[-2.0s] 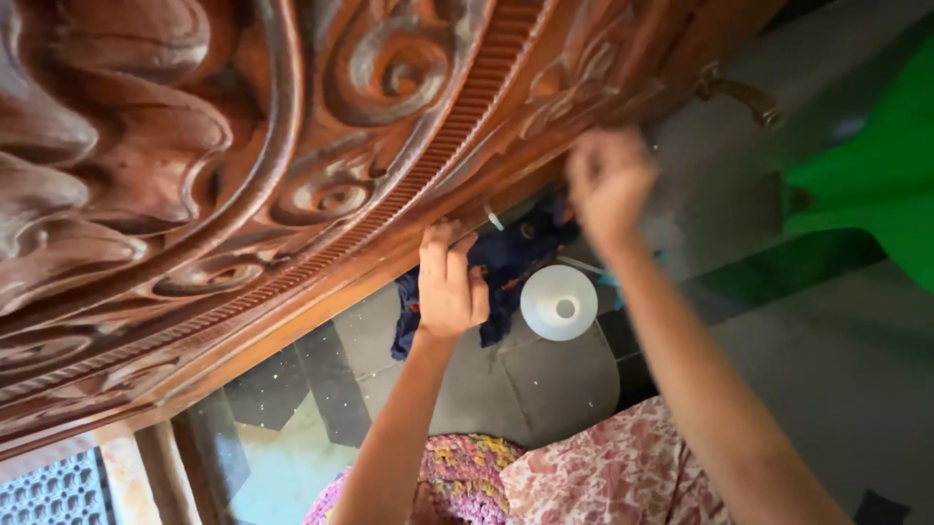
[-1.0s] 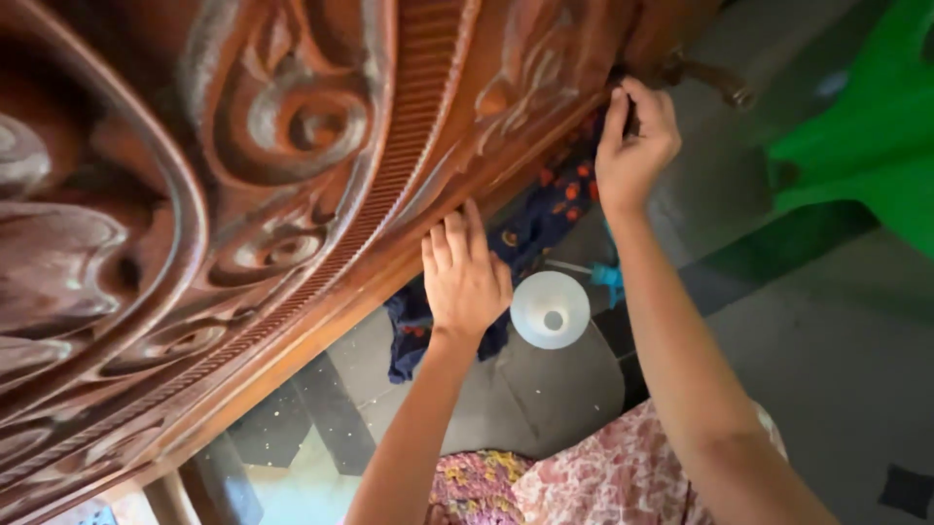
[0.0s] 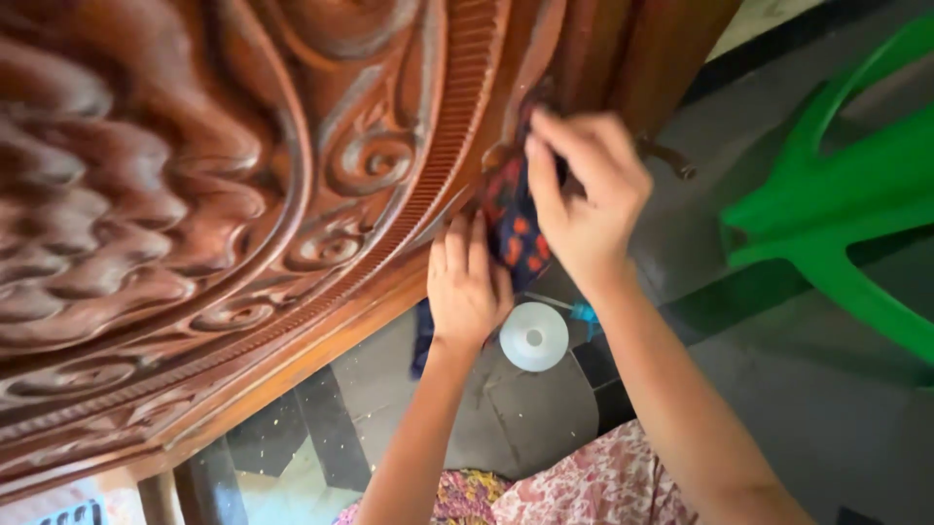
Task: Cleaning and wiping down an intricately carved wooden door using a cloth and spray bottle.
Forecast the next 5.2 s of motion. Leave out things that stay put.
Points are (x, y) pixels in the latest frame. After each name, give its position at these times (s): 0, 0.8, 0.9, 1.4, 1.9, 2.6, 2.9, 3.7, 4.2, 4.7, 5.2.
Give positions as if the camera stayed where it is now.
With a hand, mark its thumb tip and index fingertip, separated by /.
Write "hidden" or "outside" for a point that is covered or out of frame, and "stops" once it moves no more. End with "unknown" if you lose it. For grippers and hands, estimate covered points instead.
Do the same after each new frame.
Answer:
dark navy cloth with orange print: (517, 226) (533, 290) (541, 285) (491, 319) (565, 338) (570, 333) (572, 335) (568, 331) (570, 332) (547, 365) (587, 358)
translucent white plastic bottle: (534, 337) (534, 337) (534, 337) (539, 353) (535, 351) (509, 372) (511, 373) (507, 373) (511, 369) (502, 365) (470, 335)
left hand: (495, 266)/(477, 213) (491, 297)/(475, 245) (496, 331)/(490, 288) (555, 354)/(534, 327) (550, 359)/(536, 339) (557, 357)/(542, 341) (556, 360)/(545, 342) (557, 360)/(542, 339) (557, 359)/(543, 340) (525, 371)/(503, 357) (501, 354)/(481, 329)
right hand: (538, 136)/(540, 114) (588, 179)/(587, 159) (631, 205)/(616, 194) (541, 307)/(557, 266) (582, 309)/(577, 296) (589, 311)/(565, 306) (585, 312)/(565, 310) (583, 312)/(564, 312) (584, 304)/(560, 307) (582, 305)/(555, 313) (652, 288)/(637, 291)

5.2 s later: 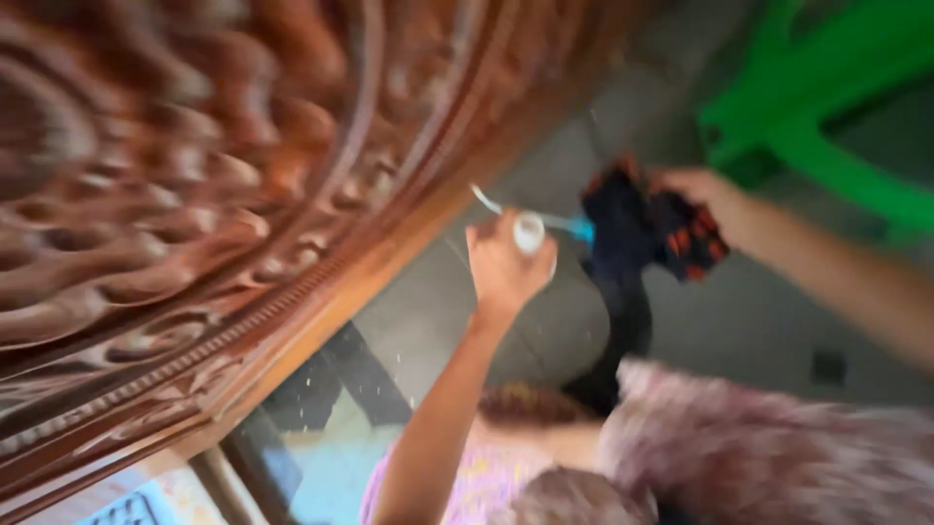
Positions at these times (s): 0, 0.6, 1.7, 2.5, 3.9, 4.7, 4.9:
dark navy cloth with orange print: (645, 229) (684, 280) stops
translucent white plastic bottle: (525, 238) (564, 243) (558, 217) (567, 220) (550, 228) (548, 222) (560, 222)
blue spray trigger head with tube: (582, 229) (622, 209) (666, 188) (663, 161) (583, 205) (560, 198) (576, 205)
left hand: (555, 251)/(535, 231) (577, 234)/(564, 221) (579, 206)/(566, 196) (524, 212)/(502, 199) (568, 227)/(536, 196) (558, 215)/(534, 201) (569, 217)/(545, 195)
right hand: (670, 185)/(655, 192) (617, 243)/(617, 230) (636, 199)/(645, 160) (618, 178)/(632, 139) (582, 219)/(568, 191) (561, 212)/(549, 197) (575, 201)/(547, 198)

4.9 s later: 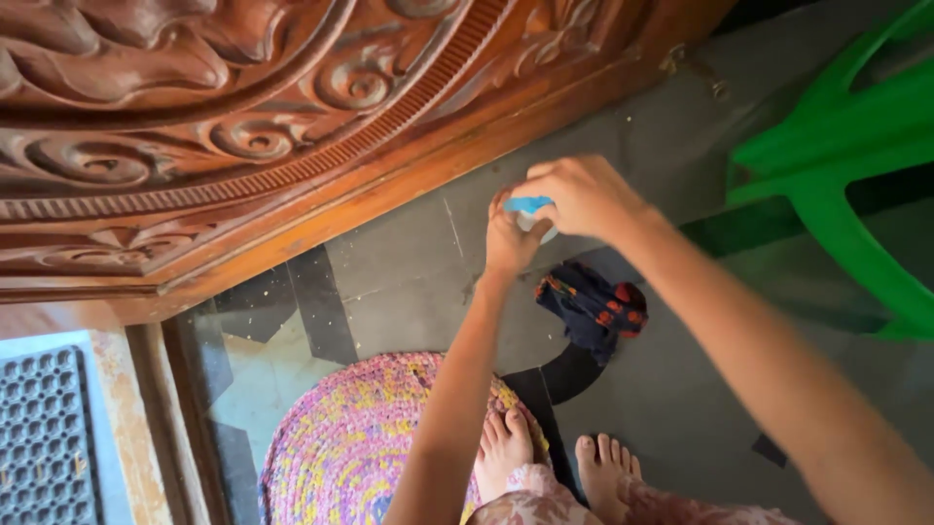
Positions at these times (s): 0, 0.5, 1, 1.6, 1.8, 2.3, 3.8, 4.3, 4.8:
translucent white plastic bottle: (534, 223) (538, 228) (543, 224) (543, 227) (541, 227) (551, 226) (553, 208) (573, 216) (568, 247)
blue spray trigger head with tube: (530, 204) (542, 205) (551, 209) (549, 198) (556, 197) (561, 208) (565, 214) (614, 202) (580, 205)
left hand: (546, 221)/(528, 191) (548, 230)/(539, 192) (556, 229)/(544, 199) (552, 243)/(549, 207) (561, 228)/(542, 194) (565, 232)/(550, 204) (571, 219)/(542, 195) (580, 244)/(571, 209) (543, 228)/(579, 233)
right hand: (542, 203)/(514, 191) (547, 224)/(516, 177) (533, 231)/(576, 200) (527, 235)/(522, 204) (523, 223)/(537, 186) (534, 227)/(546, 195) (535, 226)/(549, 207) (567, 217)/(583, 190) (569, 240)/(563, 206)

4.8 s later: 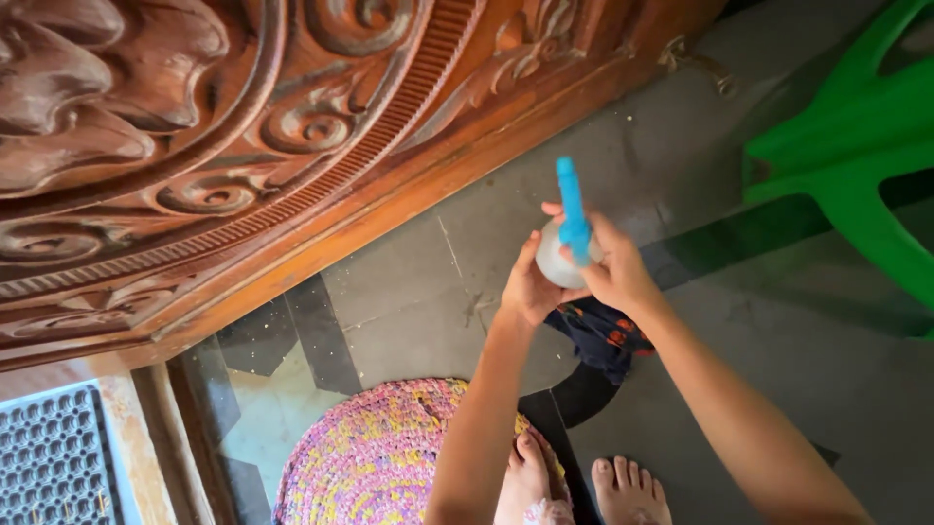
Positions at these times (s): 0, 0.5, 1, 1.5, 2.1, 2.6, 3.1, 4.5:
dark navy cloth with orange print: (601, 335) (601, 335) (675, 180) hidden hidden hidden hidden hidden
translucent white plastic bottle: (563, 254) (576, 238) (701, 184) outside outside hidden hidden hidden
blue spray trigger head with tube: (572, 211) (647, 185) (782, 139) outside outside hidden hidden hidden
left hand: (537, 233)/(575, 235) (552, 254)/(532, 235) (608, 188)/(619, 157) outside unknown
right hand: (563, 249)/(553, 213) (617, 215)/(619, 198) (764, 164)/(779, 134) outside unknown

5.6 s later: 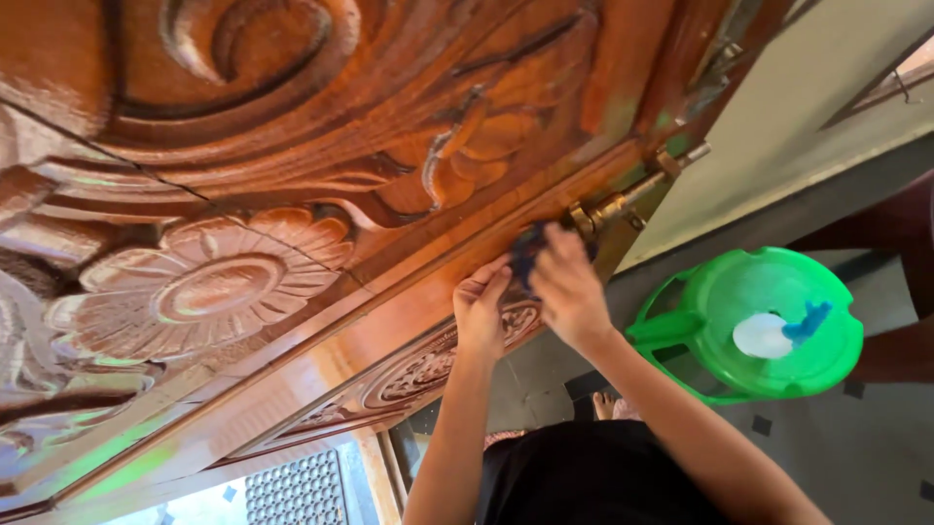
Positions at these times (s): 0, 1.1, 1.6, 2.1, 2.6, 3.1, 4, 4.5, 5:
dark navy cloth with orange print: (531, 254) (618, 204) (599, 236) (638, 200) (654, 214) (667, 227) (589, 231) (596, 247) (587, 253)
brass door bolt with hasp: (613, 209) (613, 209) (613, 209) (613, 209) (613, 209) (613, 209) (572, 248) (575, 254) (562, 254)
left hand: (505, 271)/(512, 256) (568, 245)/(558, 219) (577, 252)/(559, 226) (570, 255)/(555, 229) (595, 238)/(595, 208) (594, 298)/(568, 285) (555, 265)/(613, 226) (551, 277)/(614, 237) (551, 282)/(606, 243)
right hand: (545, 281)/(539, 276) (639, 222)/(633, 213) (612, 226)/(604, 210) (655, 224)/(644, 203) (676, 216)/(670, 202) (688, 225)/(699, 218) (600, 243)/(582, 227) (613, 276)/(596, 254) (610, 278)/(591, 260)

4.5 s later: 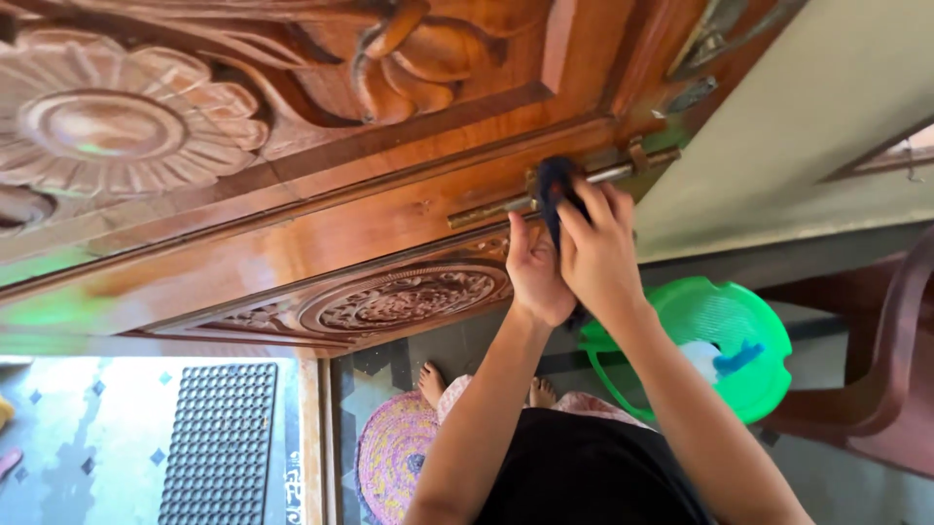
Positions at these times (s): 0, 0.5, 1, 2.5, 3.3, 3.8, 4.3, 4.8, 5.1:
dark navy cloth with orange print: (558, 193) (548, 196) hidden (569, 232) (554, 239) (540, 178) (484, 196) (516, 207) (505, 255)
brass door bolt with hasp: (537, 195) (525, 191) (560, 204) (554, 203) (566, 197) (605, 176) stops
left hand: (509, 216)/(580, 194) (508, 218)/(570, 195) (553, 259)/(538, 223) (514, 202)/(592, 203) (507, 203)/(579, 195) (456, 214)/(511, 206) (472, 209)/(491, 207) (465, 203)/(483, 203) (466, 200)/(492, 197)
right hand: (566, 225)/(556, 198) (563, 227)/(549, 204) (586, 205)/(562, 209) (570, 263)/(569, 242) (570, 277)/(562, 256) (542, 206)/(543, 188) (497, 227)/(486, 214) (540, 217)/(534, 211) (520, 257)/(520, 240)

